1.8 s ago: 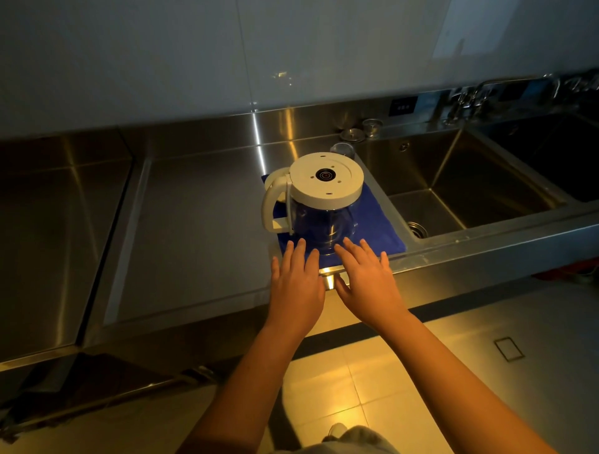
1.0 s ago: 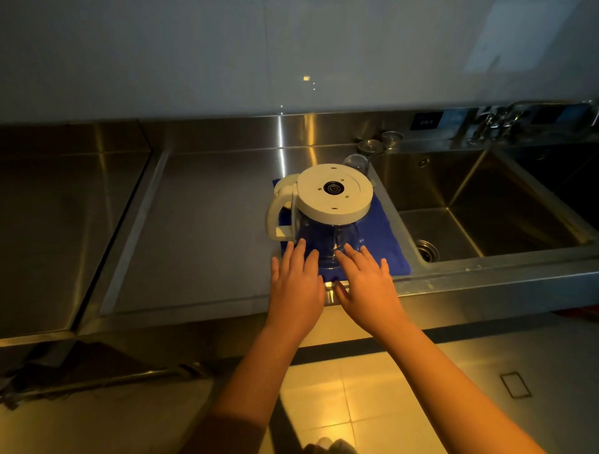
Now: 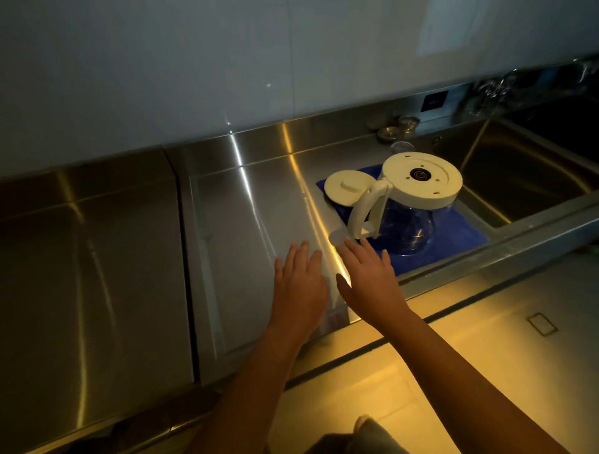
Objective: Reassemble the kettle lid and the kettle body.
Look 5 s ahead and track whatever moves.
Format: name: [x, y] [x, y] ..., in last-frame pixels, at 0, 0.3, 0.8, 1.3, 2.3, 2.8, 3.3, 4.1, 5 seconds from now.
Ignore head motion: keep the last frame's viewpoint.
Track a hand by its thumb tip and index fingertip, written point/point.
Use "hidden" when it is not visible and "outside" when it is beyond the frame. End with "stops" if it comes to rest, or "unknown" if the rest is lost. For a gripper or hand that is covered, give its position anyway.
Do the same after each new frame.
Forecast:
glass kettle with cream handle and base: [411, 202] [411, 202] [411, 202] [411, 202] [411, 202] [428, 193] [427, 193] [372, 183] [333, 202]
left hand: [324, 271]/[317, 241] [326, 248]/[320, 220] [336, 221]/[332, 195] [341, 216]/[339, 190] [364, 216]/[360, 190] [380, 209]/[376, 192] [385, 192]/[384, 169] [372, 196]/[374, 168] [317, 194]/[301, 154]
right hand: [334, 269]/[334, 235] [337, 252]/[337, 220] [345, 226]/[344, 197] [357, 215]/[344, 183] [383, 225]/[363, 201] [401, 217]/[378, 188] [405, 188]/[396, 163] [377, 191]/[384, 156] [350, 190]/[363, 163]

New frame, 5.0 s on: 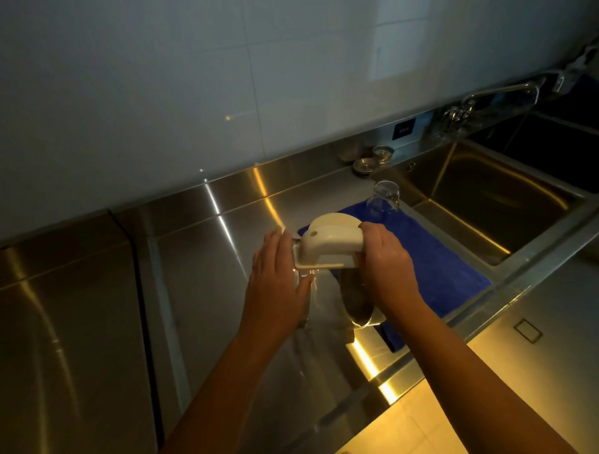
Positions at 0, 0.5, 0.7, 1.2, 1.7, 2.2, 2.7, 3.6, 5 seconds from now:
glass kettle with cream handle and base: [328, 273] [298, 282] [267, 269] [241, 275] [246, 282] [250, 285] stops
left hand: [311, 273]/[286, 227] [282, 275]/[287, 270] [273, 262]/[278, 257] [269, 271]/[271, 265] [279, 278]/[279, 272] [283, 279]/[283, 275] [273, 291]/[269, 271] [246, 314]/[246, 310] [287, 290]/[286, 273]
right hand: [347, 260]/[360, 228] [337, 249]/[345, 227] [325, 256]/[332, 230] [293, 280]/[292, 254] [299, 288]/[299, 267] [301, 290]/[303, 271] [300, 291]/[300, 264] [296, 290]/[291, 264] [306, 292]/[302, 260]

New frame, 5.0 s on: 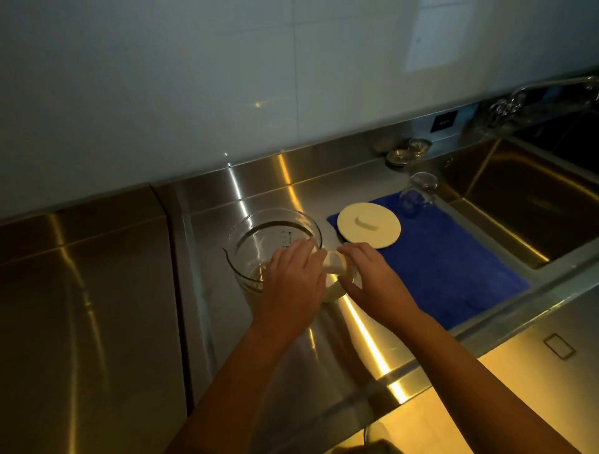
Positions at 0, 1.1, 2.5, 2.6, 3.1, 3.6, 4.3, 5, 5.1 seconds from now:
glass kettle with cream handle and base: [282, 266] [279, 266] [279, 266] [279, 266] [279, 266] [279, 266] [279, 268] [297, 249] [312, 239]
round cream kettle lid: [369, 225] [373, 222] [379, 260] [379, 267] [378, 277] [390, 273] stops
left hand: [321, 269]/[319, 253] [378, 257]/[371, 231] [375, 265]/[367, 239] [376, 274]/[367, 247] [385, 314]/[375, 282] [376, 314]/[366, 295] [341, 333]/[330, 313] [348, 304]/[347, 285] [359, 295]/[357, 277]
right hand: [337, 275]/[335, 243] [385, 238]/[374, 216] [392, 293]/[375, 259] [390, 300]/[375, 266] [388, 312]/[375, 274] [362, 282]/[358, 253] [324, 263]/[326, 267] [349, 227]/[348, 240] [365, 218]/[364, 232]

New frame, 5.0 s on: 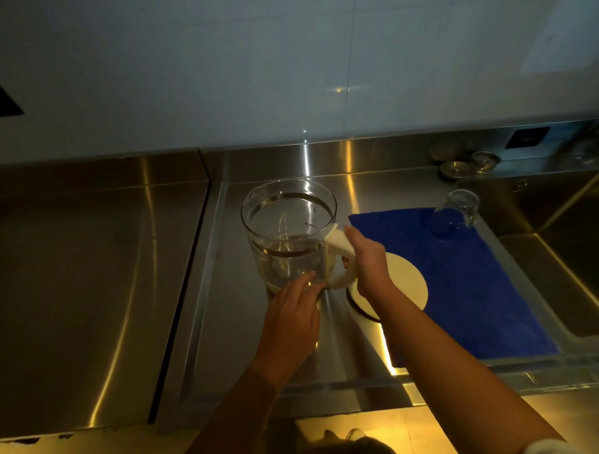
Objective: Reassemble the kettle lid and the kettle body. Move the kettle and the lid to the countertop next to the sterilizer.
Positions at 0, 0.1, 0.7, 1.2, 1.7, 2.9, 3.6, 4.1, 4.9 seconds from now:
glass kettle with cream handle and base: [292, 236] [309, 230] [419, 201] [411, 196] [397, 197] [170, 273] outside outside outside
round cream kettle lid: [388, 286] [388, 286] [388, 286] [384, 289] [380, 286] [94, 409] outside outside outside
left hand: [315, 298]/[323, 281] [328, 294]/[336, 277] [392, 287]/[399, 286] [388, 297]/[390, 294] [383, 295]/[384, 286] [101, 396]/[95, 367] outside outside outside
right hand: [346, 226]/[342, 239] [364, 222]/[359, 235] [479, 205]/[472, 214] [468, 197]/[461, 206] [455, 197]/[446, 204] [225, 257]/[220, 267] outside outside outside

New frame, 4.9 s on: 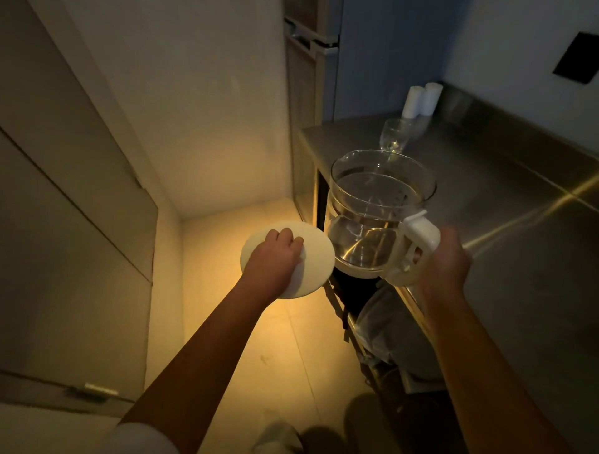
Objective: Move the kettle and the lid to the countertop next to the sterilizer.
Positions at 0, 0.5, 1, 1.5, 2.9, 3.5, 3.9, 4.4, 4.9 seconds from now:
glass kettle with cream handle and base: [376, 214] [337, 166] [352, 125] [363, 112] [382, 107] stops
round cream kettle lid: [286, 259] [258, 187] [291, 142] [307, 126] [333, 131] [335, 133] [335, 134] [337, 139] [337, 138]
left hand: [298, 262]/[301, 230] [263, 195]/[271, 170] [295, 143]/[300, 129] [310, 127]/[317, 116] [337, 128]/[345, 126] [339, 131]/[346, 129] [340, 131]/[346, 131] [326, 148]/[341, 138] [326, 147]/[340, 138]
right hand: [437, 228]/[429, 231] [367, 161]/[368, 174] [377, 114]/[377, 124] [381, 100]/[384, 113] [389, 105]/[383, 105] [388, 106]/[381, 105] [389, 105]/[381, 105] [390, 102]/[382, 105] [390, 101]/[381, 103]

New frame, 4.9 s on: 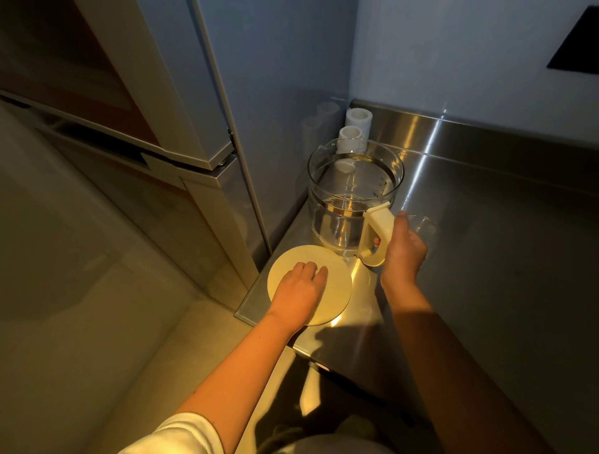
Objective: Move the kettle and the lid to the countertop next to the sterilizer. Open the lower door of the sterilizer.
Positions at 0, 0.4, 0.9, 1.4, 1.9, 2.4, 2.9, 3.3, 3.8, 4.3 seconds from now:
glass kettle with cream handle and base: [352, 198] [351, 198] [341, 214] stops
left hand: [307, 313]/[316, 281] [322, 290]/[323, 263] [332, 278]/[331, 248] [331, 285]/[324, 255] [264, 308]/[257, 277] [122, 352]/[116, 317] [97, 307]/[96, 275] [109, 248]/[107, 221] [103, 221]/[104, 193] [85, 183]/[90, 157]
right hand: [401, 211]/[393, 224] [394, 215]/[382, 230] [380, 236]/[391, 212] [353, 274]/[350, 246] [274, 306]/[277, 277] [120, 340]/[126, 296] [88, 299]/[96, 261] [113, 238]/[119, 210] [103, 217]/[110, 189] [85, 181]/[96, 156]

